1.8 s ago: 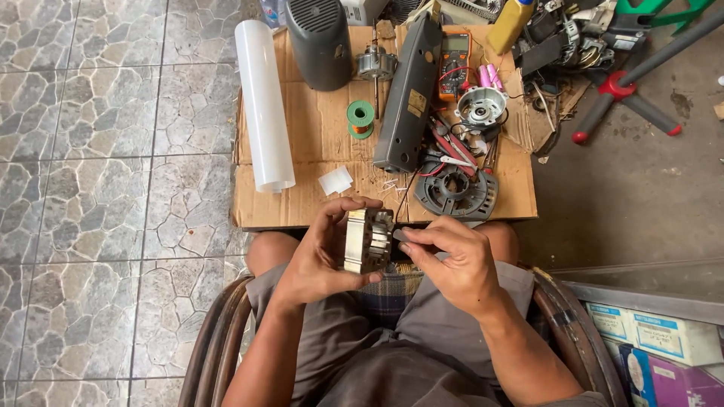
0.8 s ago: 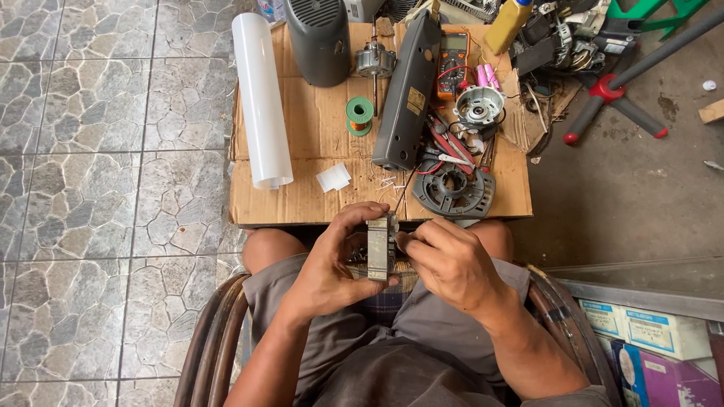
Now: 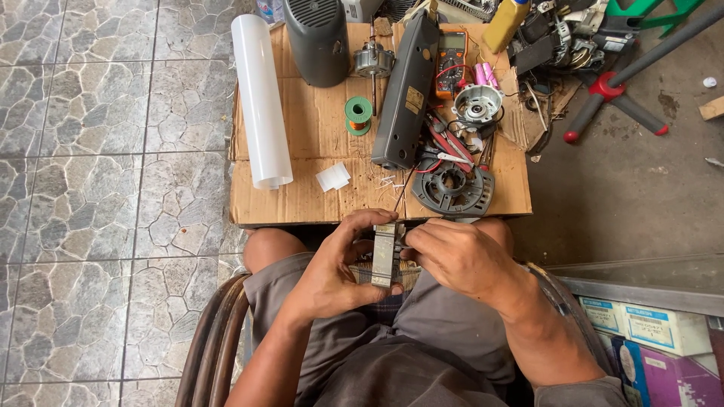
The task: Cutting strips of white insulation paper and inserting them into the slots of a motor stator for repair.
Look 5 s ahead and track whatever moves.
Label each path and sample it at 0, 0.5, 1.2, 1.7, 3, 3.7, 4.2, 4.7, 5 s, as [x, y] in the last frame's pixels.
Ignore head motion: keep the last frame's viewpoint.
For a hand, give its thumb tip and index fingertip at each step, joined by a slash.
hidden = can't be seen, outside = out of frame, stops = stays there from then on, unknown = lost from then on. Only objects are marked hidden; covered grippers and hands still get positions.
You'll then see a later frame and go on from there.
metal motor stator: [386, 254] [382, 252] [385, 255] [389, 261] [388, 260] [396, 269] [391, 263] [388, 247] [374, 231]
left hand: [398, 294]/[387, 220] [401, 295]/[376, 216] [401, 298]/[377, 220] [407, 304]/[382, 224] [404, 307]/[377, 224] [409, 314]/[391, 234] [406, 312]/[382, 225] [415, 294]/[377, 214] [414, 266]/[355, 207]
right hand: [415, 245]/[408, 250] [421, 252]/[421, 235] [421, 248]/[423, 251] [416, 252]/[415, 256] [423, 254]/[420, 247] [420, 256]/[430, 244] [417, 253]/[425, 244] [417, 253]/[415, 232] [402, 254]/[407, 237]

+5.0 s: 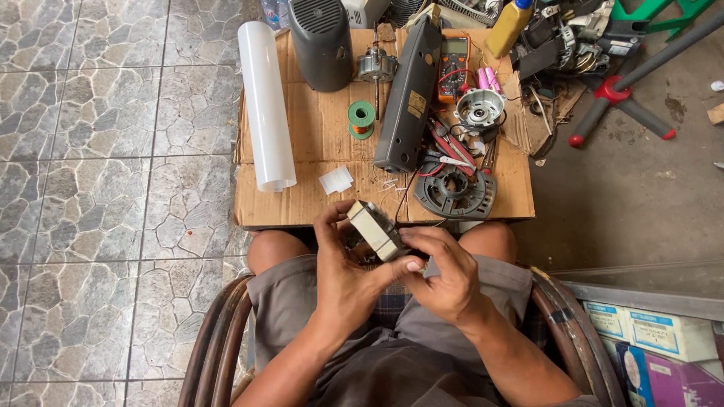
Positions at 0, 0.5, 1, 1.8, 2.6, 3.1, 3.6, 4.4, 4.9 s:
metal motor stator: [376, 232] [375, 239] [372, 237] [364, 249] [381, 260] [362, 249] [363, 247] [371, 232] [350, 186]
left hand: [414, 266]/[356, 207] [317, 212]/[405, 196] [329, 233]/[396, 200] [314, 284]/[394, 214] [364, 319]/[407, 229] [286, 267]/[386, 216] [276, 251]/[380, 213] [317, 199]/[381, 179] [373, 204]/[340, 161]
right hand: [403, 255]/[408, 238] [406, 250]/[400, 229] [391, 273]/[389, 266] [410, 271]/[407, 254] [377, 266]/[384, 233] [384, 268]/[387, 225] [395, 264]/[404, 231] [400, 249]/[402, 229] [399, 222]/[408, 197]

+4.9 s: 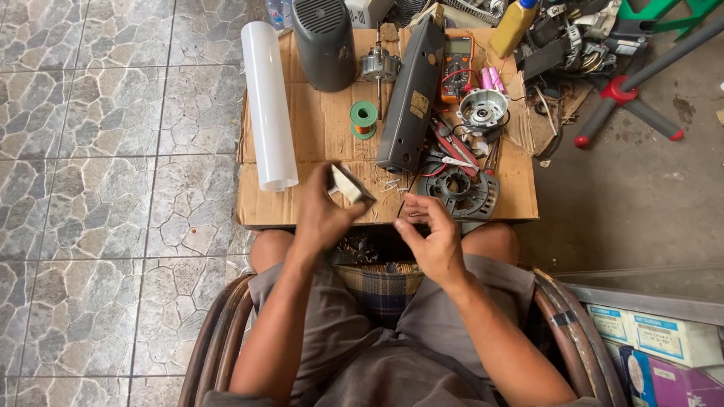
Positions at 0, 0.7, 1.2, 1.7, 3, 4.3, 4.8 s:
metal motor stator: [350, 185] [308, 195] [336, 178] [335, 172] [329, 172] stops
black-handled scissors: [443, 161] [443, 161] [443, 161] [443, 161] [441, 160] [387, 219] [383, 256]
white insulation paper square: hidden hidden hidden hidden [369, 217] [369, 211] [355, 212]
bunch of white paper pieces: [331, 184] [331, 185] [365, 187] stops
left hand: [373, 204]/[340, 160] [328, 214]/[295, 176] [344, 201]/[335, 155] [334, 196]/[341, 148] [364, 221]/[350, 199] [367, 218]/[365, 216] [350, 219]/[358, 211]
right hand: [398, 222]/[408, 196] [336, 195]/[329, 180] [375, 184]/[376, 183] [391, 194]/[385, 184] [450, 165]/[453, 161] [382, 242]/[391, 224] [389, 283]/[386, 254]

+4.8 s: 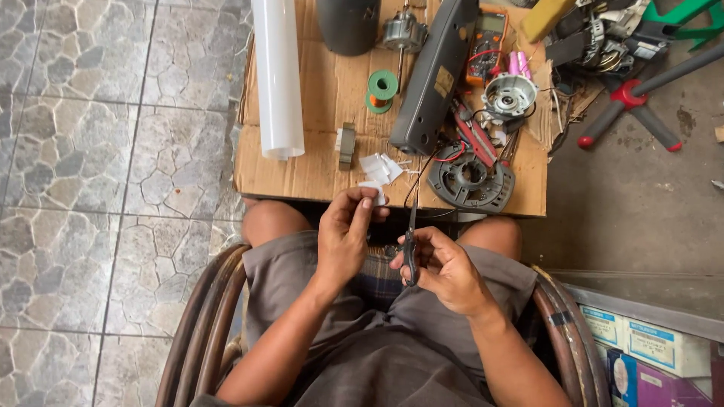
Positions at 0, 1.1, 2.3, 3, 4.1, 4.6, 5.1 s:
white insulation paper square: [372, 193] [385, 209] [389, 211] [391, 219] [391, 218] [375, 212] [387, 202]
left hand: [367, 200]/[375, 192] [390, 210]/[385, 193] [392, 216]/[390, 197] [397, 222]/[394, 203] [396, 223]/[387, 196] [386, 218]/[370, 219] [389, 214]/[386, 195]
right hand: [401, 272]/[399, 241] [406, 284]/[396, 253] [405, 289]/[402, 255] [403, 285]/[402, 256] [404, 272]/[407, 248] [407, 275]/[406, 250] [407, 287]/[403, 255]

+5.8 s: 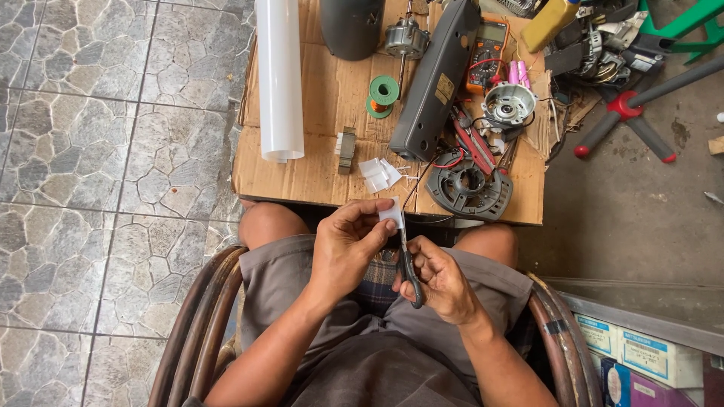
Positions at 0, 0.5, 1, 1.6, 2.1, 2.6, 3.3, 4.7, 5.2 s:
metal motor stator: [345, 150] [345, 150] [345, 150] [345, 150] [345, 150] [345, 150] [345, 150] [358, 158] [395, 255]
black-handled scissors: [406, 258] [408, 257] [411, 257] [414, 256] [420, 243] [450, 206] [437, 180] [445, 170] [445, 170]
white insulation paper square: [390, 214] [393, 216] [397, 220] [401, 226] [391, 219] [387, 218] [382, 216] [430, 232] [434, 265]
left hand: [394, 224]/[390, 204] [395, 228]/[393, 208] [402, 234]/[399, 214] [406, 238]/[404, 216] [391, 228]/[379, 193] [382, 212]/[381, 207] [375, 217]/[379, 204] [363, 187]/[361, 134] [401, 299]/[392, 211]
right hand: [398, 287]/[400, 258] [397, 287]/[399, 260] [398, 283]/[402, 257] [400, 282]/[405, 256] [404, 268]/[408, 246] [438, 222]/[455, 208] [435, 181]/[436, 172] [423, 243]/[427, 224] [429, 279]/[439, 259]

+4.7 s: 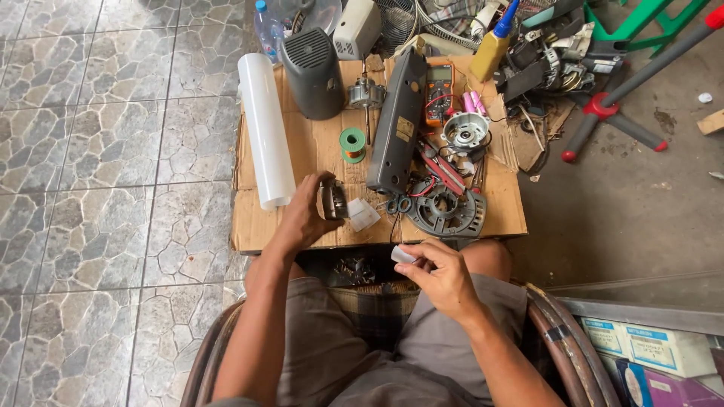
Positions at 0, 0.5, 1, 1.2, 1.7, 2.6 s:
metal motor stator: [334, 200] [352, 278] [360, 291] [365, 292] [369, 292] [367, 285]
white insulation paper square: [404, 256] [395, 283] [391, 289] [391, 288] [391, 286] [388, 279]
left hand: [342, 225]/[332, 179] [364, 318]/[345, 241] [379, 331]/[353, 257] [381, 333]/[360, 257] [384, 332]/[369, 256] [381, 325]/[367, 252]
right hand: [399, 266]/[400, 248] [393, 297]/[397, 277] [395, 294]/[396, 290] [395, 290]/[406, 299] [401, 285]/[415, 299] [397, 285]/[396, 278]

